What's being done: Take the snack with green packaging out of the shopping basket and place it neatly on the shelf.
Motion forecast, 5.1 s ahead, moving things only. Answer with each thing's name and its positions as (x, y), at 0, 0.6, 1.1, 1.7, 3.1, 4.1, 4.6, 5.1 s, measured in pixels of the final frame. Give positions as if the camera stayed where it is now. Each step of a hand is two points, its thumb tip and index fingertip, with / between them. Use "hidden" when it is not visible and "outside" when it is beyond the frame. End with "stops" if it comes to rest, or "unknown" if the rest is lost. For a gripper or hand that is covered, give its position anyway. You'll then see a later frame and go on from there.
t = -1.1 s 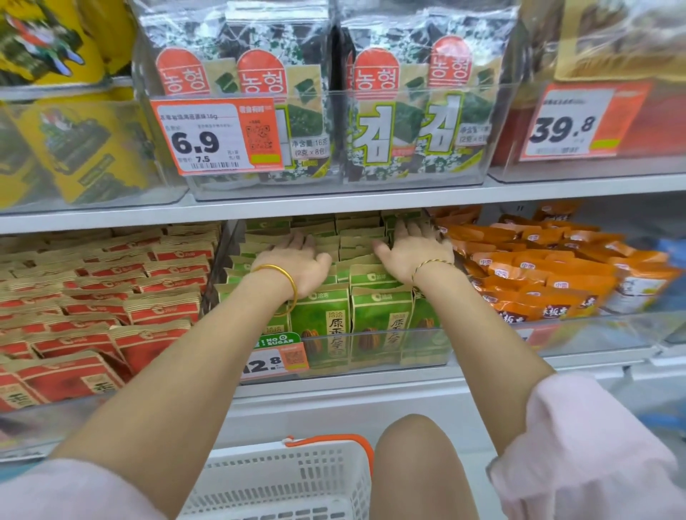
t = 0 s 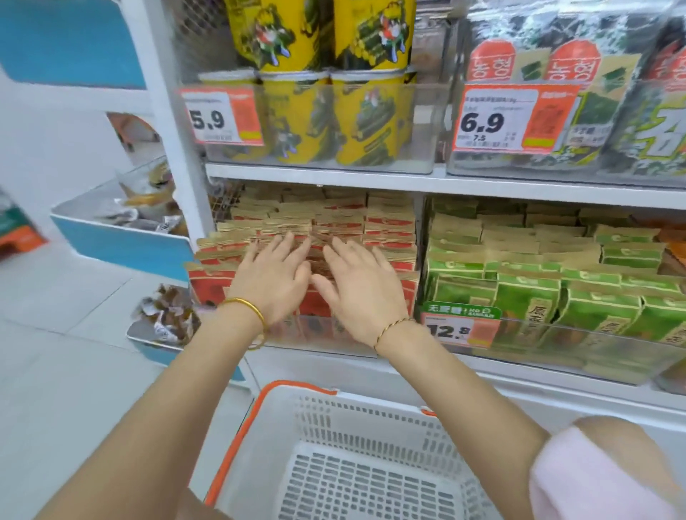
left hand: (306, 257)/(309, 233) (289, 230)/(290, 211) (286, 219)/(284, 199) (320, 211)/(318, 193) (295, 221)/(290, 203) (259, 228)/(250, 210) (251, 237)/(249, 221) (281, 332)/(285, 318)
right hand: (318, 269)/(326, 242) (297, 240)/(315, 217) (292, 222)/(309, 205) (341, 221)/(368, 203) (321, 233)/(341, 215) (313, 248)/(322, 226) (325, 252)/(336, 220) (369, 334)/(366, 328)

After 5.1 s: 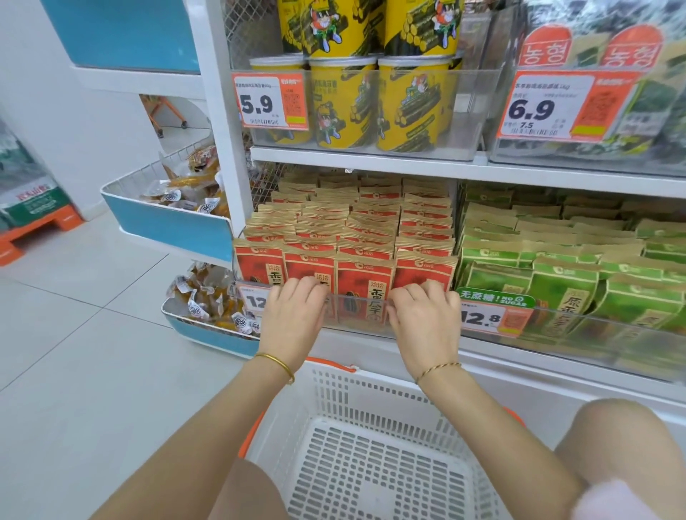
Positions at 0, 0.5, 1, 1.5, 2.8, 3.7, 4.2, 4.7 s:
clear bin of red snack packets: (348, 266) (348, 263) (354, 248) stops
left hand: (316, 311)/(321, 297) (303, 308)/(309, 298) (309, 280)/(315, 275) (306, 279)/(313, 272) (347, 275)/(343, 272) (467, 274)/(464, 244) (519, 263)/(514, 225) (546, 297)/(557, 252)
right hand: (400, 316)/(398, 310) (401, 307)/(410, 308) (402, 285)/(410, 286) (400, 285)/(407, 287) (435, 306)/(422, 298) (527, 324)/(524, 277) (579, 305)/(590, 250) (563, 311)/(583, 273)

